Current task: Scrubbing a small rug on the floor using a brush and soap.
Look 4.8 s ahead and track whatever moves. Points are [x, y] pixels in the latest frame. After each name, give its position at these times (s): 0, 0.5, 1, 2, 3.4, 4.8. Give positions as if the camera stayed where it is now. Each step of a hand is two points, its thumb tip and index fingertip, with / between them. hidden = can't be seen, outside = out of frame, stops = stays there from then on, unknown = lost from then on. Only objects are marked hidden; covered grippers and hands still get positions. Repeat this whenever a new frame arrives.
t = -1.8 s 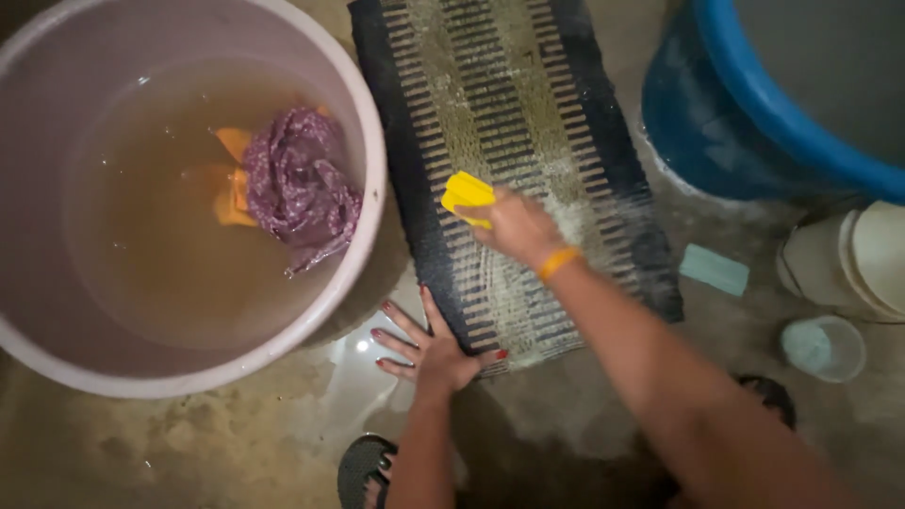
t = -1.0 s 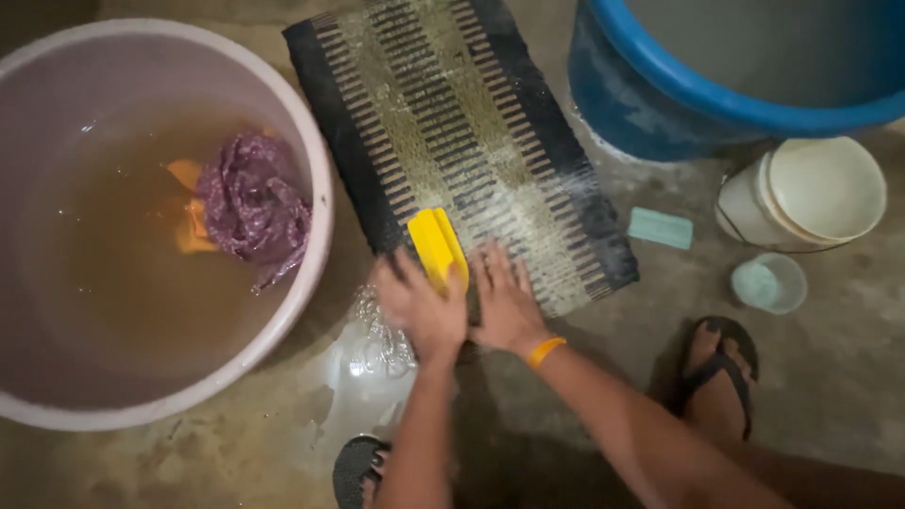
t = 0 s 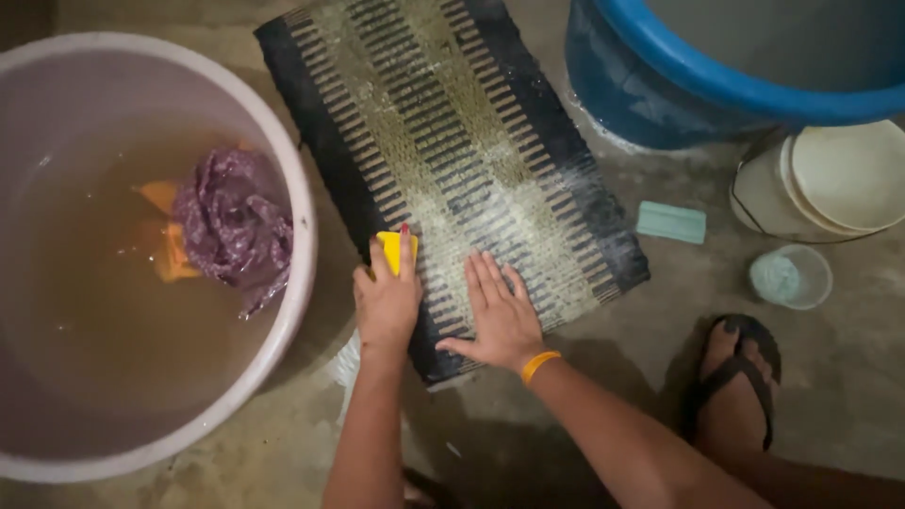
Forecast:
yellow scrub brush: [396, 260] [404, 284] [400, 273] [402, 293] [392, 240] [380, 276]
left hand: [415, 280]/[405, 230] [411, 308]/[390, 256] [463, 313]/[370, 301] [473, 343]/[370, 324] stops
right hand: [440, 347]/[471, 259] [464, 405]/[427, 330] [457, 330]/[441, 313] [430, 316]/[395, 320] [407, 268]/[386, 257] [406, 304]/[377, 300]

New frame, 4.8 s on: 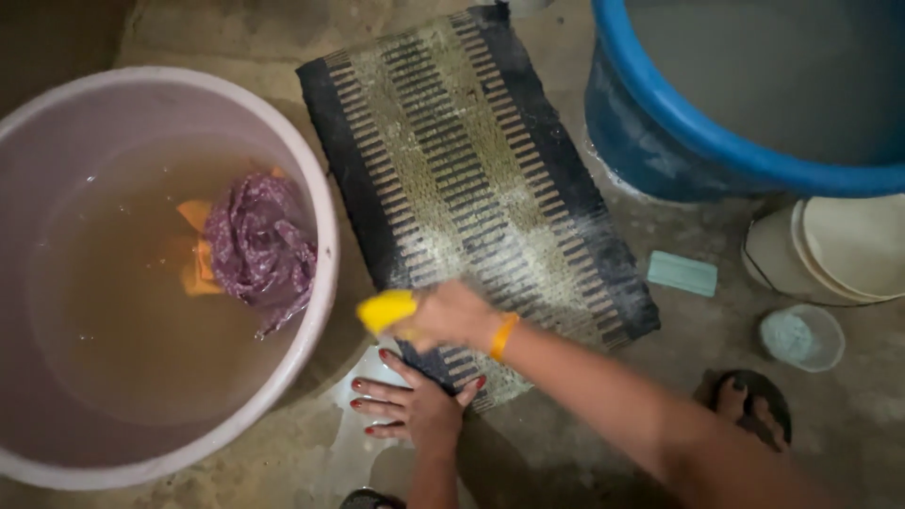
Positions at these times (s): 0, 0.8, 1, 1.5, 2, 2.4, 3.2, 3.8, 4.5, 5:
yellow scrub brush: [394, 310] [407, 325] [388, 253] [409, 281] [430, 343] [403, 257] [420, 318] [419, 296] [431, 290] [411, 249]
right hand: [418, 338]/[390, 332] [435, 339]/[402, 344] [406, 274]/[379, 272] [420, 309]/[415, 298] [444, 370]/[415, 368] [417, 296]/[397, 282] [436, 345]/[417, 337] [433, 315]/[412, 309] [439, 316]/[433, 307] [422, 284]/[401, 273]

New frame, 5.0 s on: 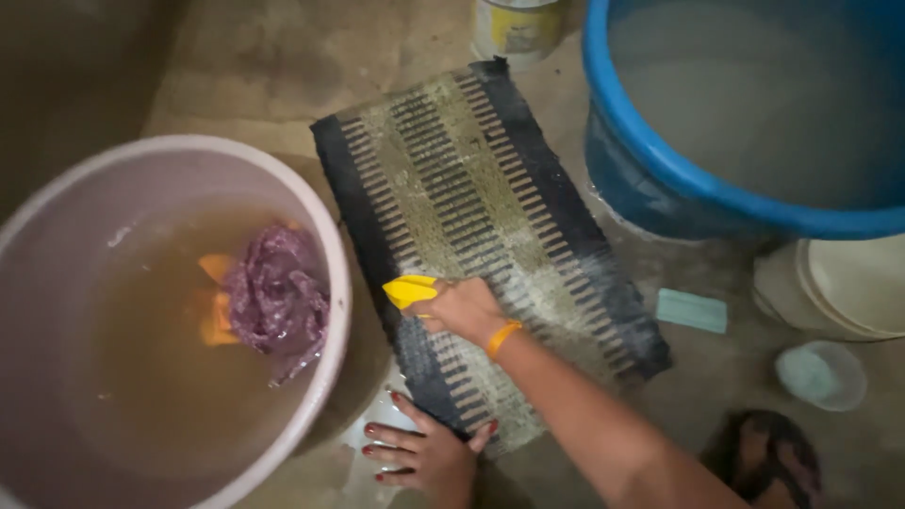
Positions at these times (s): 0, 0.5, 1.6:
yellow scrub brush: [419, 293] [430, 384] [453, 295]
right hand: [429, 327]/[409, 316] [447, 409]/[426, 406] [458, 323]/[465, 274]

